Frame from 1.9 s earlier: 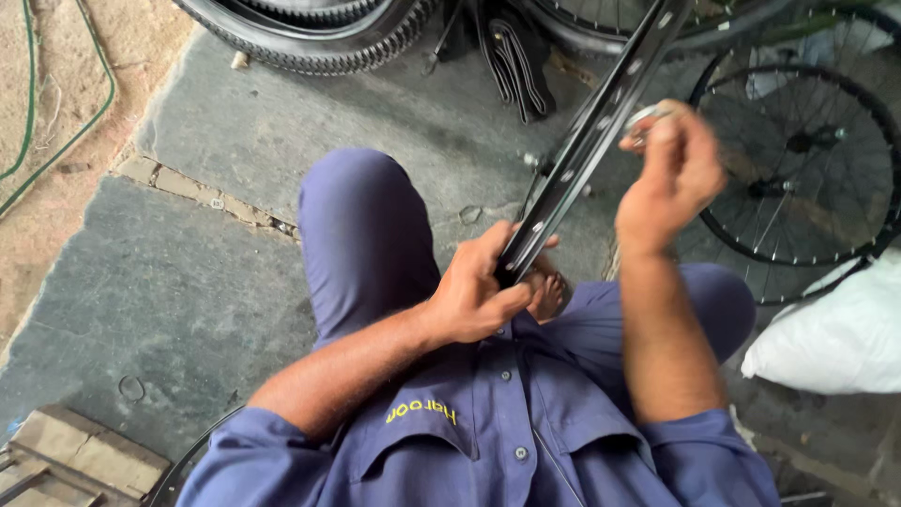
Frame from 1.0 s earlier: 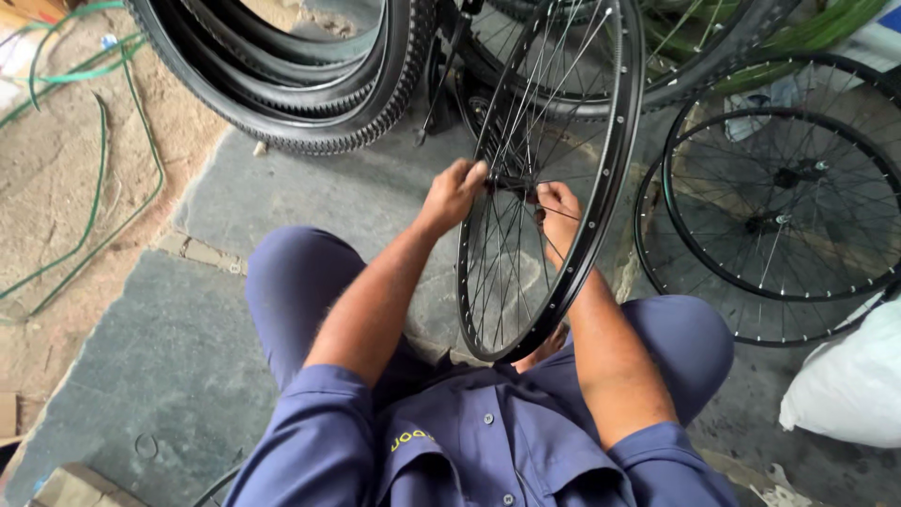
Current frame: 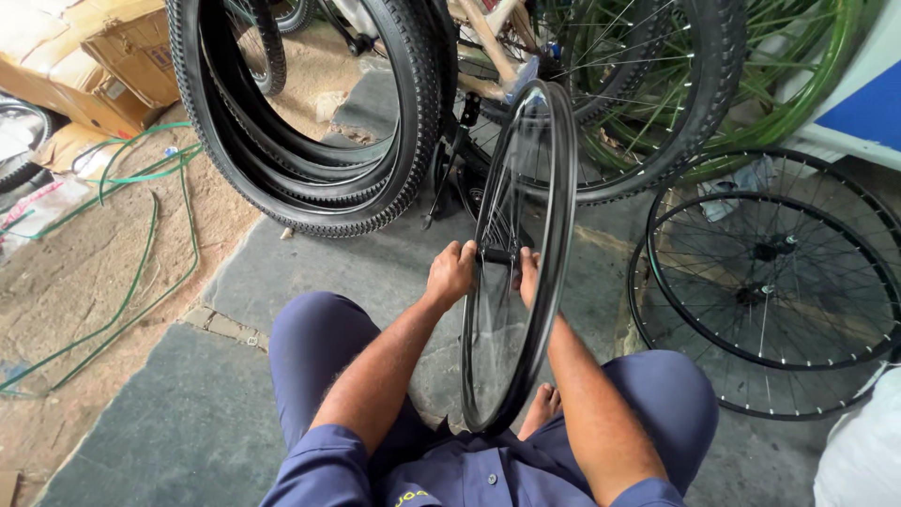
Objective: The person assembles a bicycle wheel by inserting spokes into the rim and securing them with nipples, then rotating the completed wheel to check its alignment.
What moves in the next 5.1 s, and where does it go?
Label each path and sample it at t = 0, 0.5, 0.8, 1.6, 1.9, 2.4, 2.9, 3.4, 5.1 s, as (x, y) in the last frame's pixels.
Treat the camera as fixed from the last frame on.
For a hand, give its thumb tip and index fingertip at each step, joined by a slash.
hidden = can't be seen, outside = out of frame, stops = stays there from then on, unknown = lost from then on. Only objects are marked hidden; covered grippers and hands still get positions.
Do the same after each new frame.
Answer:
black spoked bicycle wheel: (514, 256) (510, 260) (510, 260) (511, 259) (500, 261) (531, 262) (619, 286) (699, 285) hidden
small round metal spoke wrench: hidden hidden hidden hidden hidden (509, 314) (579, 335) (648, 342) hidden
left hand: (470, 243)/(467, 264) (471, 245)/(462, 265) (470, 246)/(462, 265) (472, 244)/(464, 260) (471, 242)/(457, 251) (551, 345)/(565, 276) (535, 380)/(515, 289) (535, 329)/(513, 264) (264, 488)/(230, 494)
right hand: (530, 240)/(517, 254) (523, 249)/(519, 264) (522, 250)/(519, 265) (523, 253)/(518, 262) (537, 256)/(530, 251) (533, 274)/(495, 290) (609, 296)/(559, 296) (703, 306)/(642, 304) unknown

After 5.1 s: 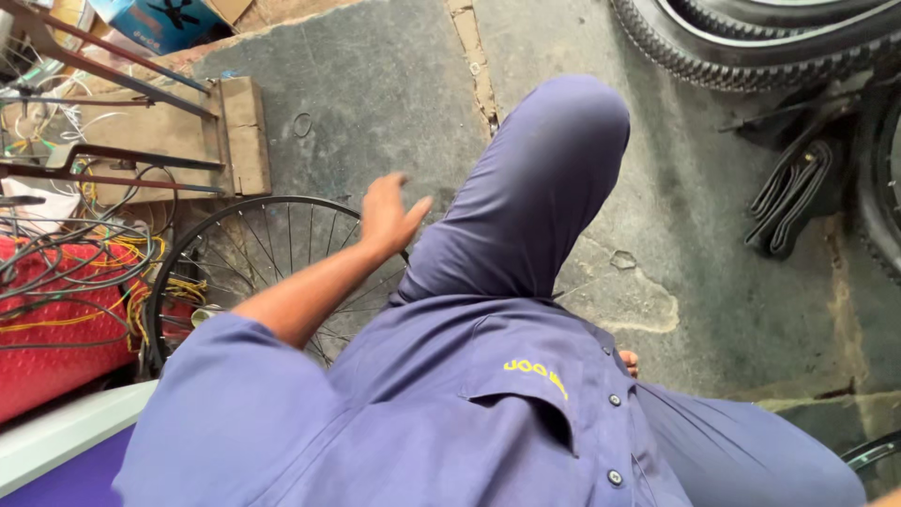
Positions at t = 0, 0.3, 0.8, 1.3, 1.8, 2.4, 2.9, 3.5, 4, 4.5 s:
black spoked bicycle wheel: (275, 317) (275, 317) (298, 305) (261, 245) outside (832, 114) outside (894, 277) outside (812, 315)
left hand: (427, 198)/(403, 173) (320, 251)/(258, 222) (324, 269)/(281, 242) (320, 195)/(266, 145) outside unknown

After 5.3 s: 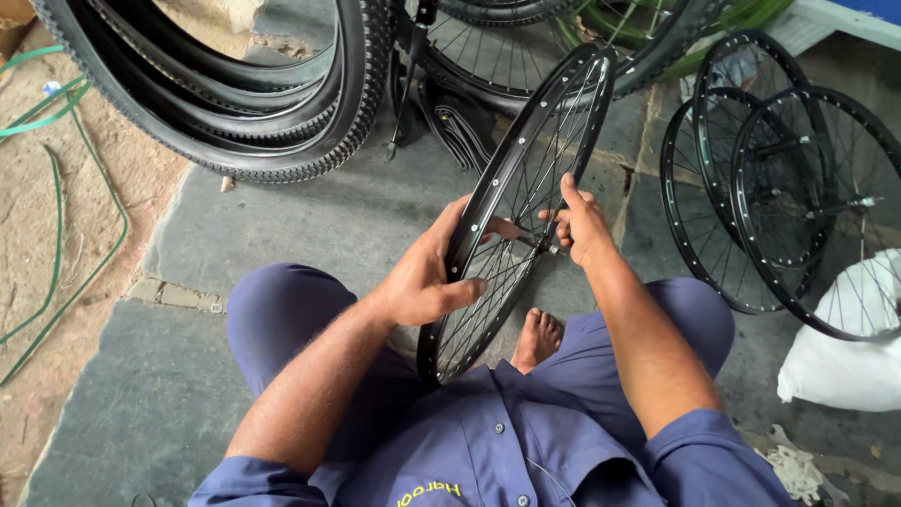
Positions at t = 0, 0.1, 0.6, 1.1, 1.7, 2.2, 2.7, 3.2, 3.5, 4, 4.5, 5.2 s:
black spoked bicycle wheel: (521, 225) (526, 221) (551, 203) (530, 208) (528, 210) (527, 218) (502, 198) (475, 233) (451, 220) (447, 185) (460, 165) (474, 177)
small round metal spoke wrench: hidden hidden (590, 212) hidden hidden hidden hidden hidden (550, 206) (470, 203) (457, 200) (468, 209)
left hand: (478, 289)/(492, 193) (481, 299)/(498, 209) (508, 312)/(522, 200) (487, 303)/(510, 203) (526, 256)/(527, 187) (558, 157)/(573, 145) (492, 280)/(467, 215) (459, 259)/(438, 174) (444, 263)/(413, 223) (455, 262)/(419, 261) (456, 267)/(419, 262) (467, 270)/(425, 266)
right hand: (570, 176)/(560, 188) (575, 173)/(563, 186) (603, 169)/(586, 188) (570, 184)/(564, 196) (577, 171)/(566, 190) (571, 188)/(572, 191) (585, 180)/(592, 178) (551, 201)/(553, 202) (546, 211)/(547, 194) (459, 225)/(471, 204) (451, 220)/(462, 200) (458, 231)/(468, 208)

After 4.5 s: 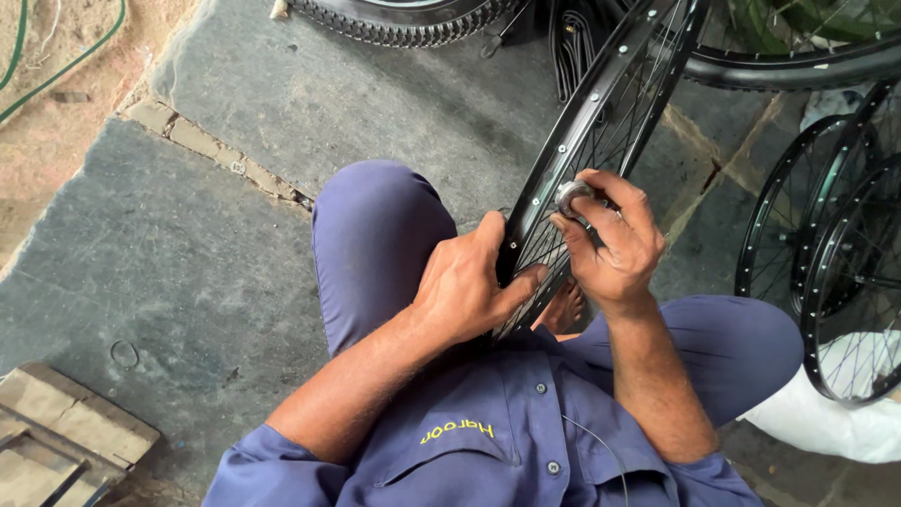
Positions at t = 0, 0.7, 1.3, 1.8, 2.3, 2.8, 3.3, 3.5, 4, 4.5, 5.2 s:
black spoked bicycle wheel: (598, 162) (602, 179) (571, 162) (561, 160) (562, 162) (564, 166) (572, 159) (571, 165) (565, 166) (561, 163) (557, 163)
small round metal spoke wrench: (572, 197) (579, 214) (562, 205) hidden hidden hidden hidden hidden (582, 218) (578, 216) (571, 213)
left hand: (541, 273)/(498, 249) (546, 276)/(499, 253) (547, 300)/(500, 275) (551, 323)/(499, 279) (549, 324)/(496, 281) (549, 324)/(499, 279) (554, 330)/(504, 279) (554, 329)/(501, 281) (550, 325)/(498, 279) stops
right hand: (553, 216)/(578, 200) (557, 232)/(581, 213) (564, 213)/(554, 194) (563, 219)/(572, 188) (558, 219)/(552, 189) (565, 230)/(559, 188) (530, 221)/(526, 201) (538, 201)/(540, 191) (554, 204)/(562, 196) (549, 237)/(548, 190) (542, 206)/(553, 191)

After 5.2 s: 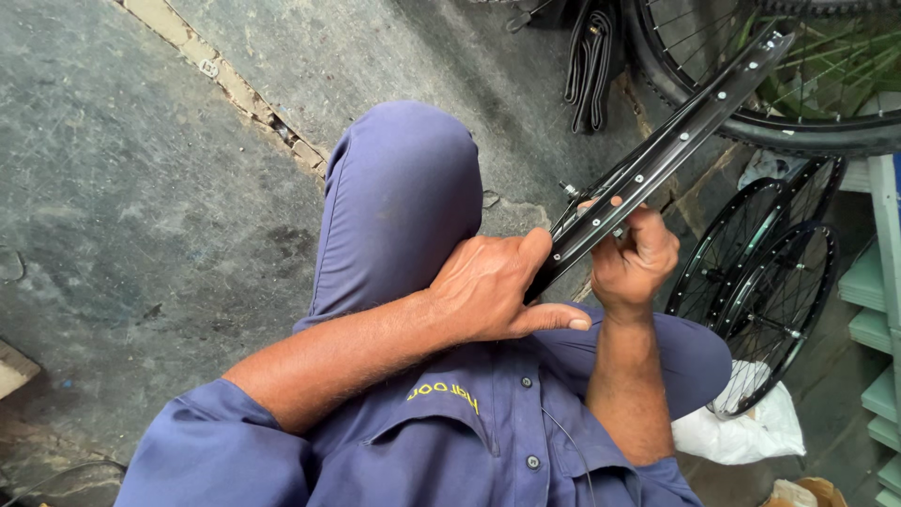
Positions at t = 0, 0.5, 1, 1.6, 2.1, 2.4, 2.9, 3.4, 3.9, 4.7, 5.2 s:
black spoked bicycle wheel: (639, 180) (639, 181) (633, 176) (630, 173) (633, 171) (632, 171) (630, 168) (630, 163) (629, 177) (600, 150) (598, 148)
small round metal spoke wrench: (619, 230) (618, 229) (617, 229) (613, 232) (610, 227) (614, 230) (607, 223) (600, 217) (596, 229) hidden hidden
left hand: (581, 330)/(525, 267) (580, 330)/(524, 269) (580, 326)/(524, 265) (577, 323)/(524, 261) (579, 324)/(526, 261) (576, 325)/(523, 263) (587, 310)/(534, 242) (550, 291)/(529, 254) (556, 303)/(520, 274) (542, 272)/(506, 254) (541, 269)/(507, 252)
right hand: (593, 213)/(607, 202) (611, 212)/(590, 195) (586, 222)/(600, 200) (570, 207)/(601, 198) (578, 226)/(583, 194) (577, 206)/(601, 202) (601, 223)/(600, 200) (598, 231)/(611, 217) (571, 227)/(601, 207) (541, 188)/(580, 184) (550, 209)/(554, 184)

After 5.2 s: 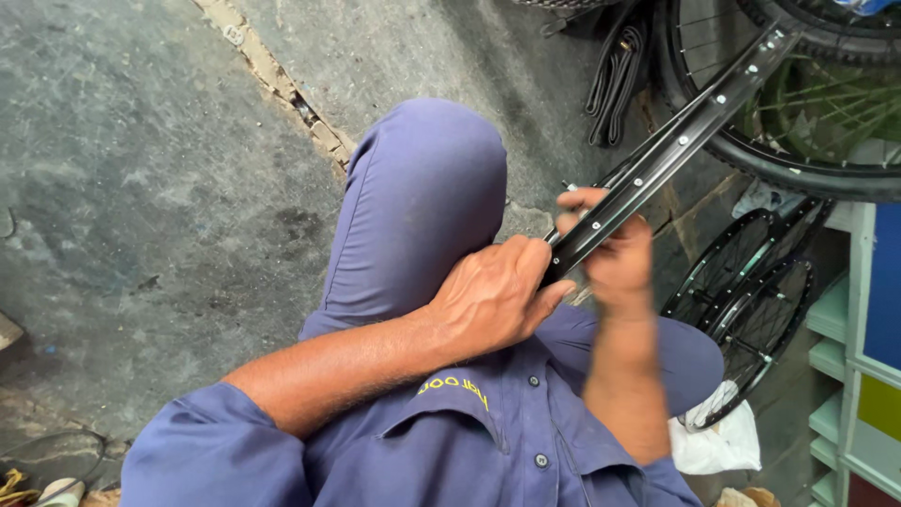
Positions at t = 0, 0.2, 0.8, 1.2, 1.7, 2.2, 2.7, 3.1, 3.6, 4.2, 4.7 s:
black spoked bicycle wheel: (642, 177) (643, 180) (644, 181) (645, 180) (647, 186) (647, 186) (644, 187) (645, 182) (644, 193) (656, 190) (657, 184)
left hand: (568, 290)/(535, 269) (567, 292)/(536, 270) (569, 290)/(538, 269) (568, 291)/(536, 270) (569, 293)/(539, 270) (569, 293)/(538, 273) (565, 290)/(537, 271) (571, 289)/(544, 264) (589, 249)/(576, 201) (578, 296)/(581, 221) (583, 297)/(575, 218)
right hand: (573, 227)/(579, 202) (585, 236)/(593, 204) (566, 213)/(589, 201) (577, 212)/(617, 226) (587, 234)/(600, 208) (566, 215)/(580, 191) (582, 221)/(608, 215) (625, 225)/(613, 204) (573, 251)/(573, 250) (607, 236)/(621, 221) (596, 212)/(619, 191)

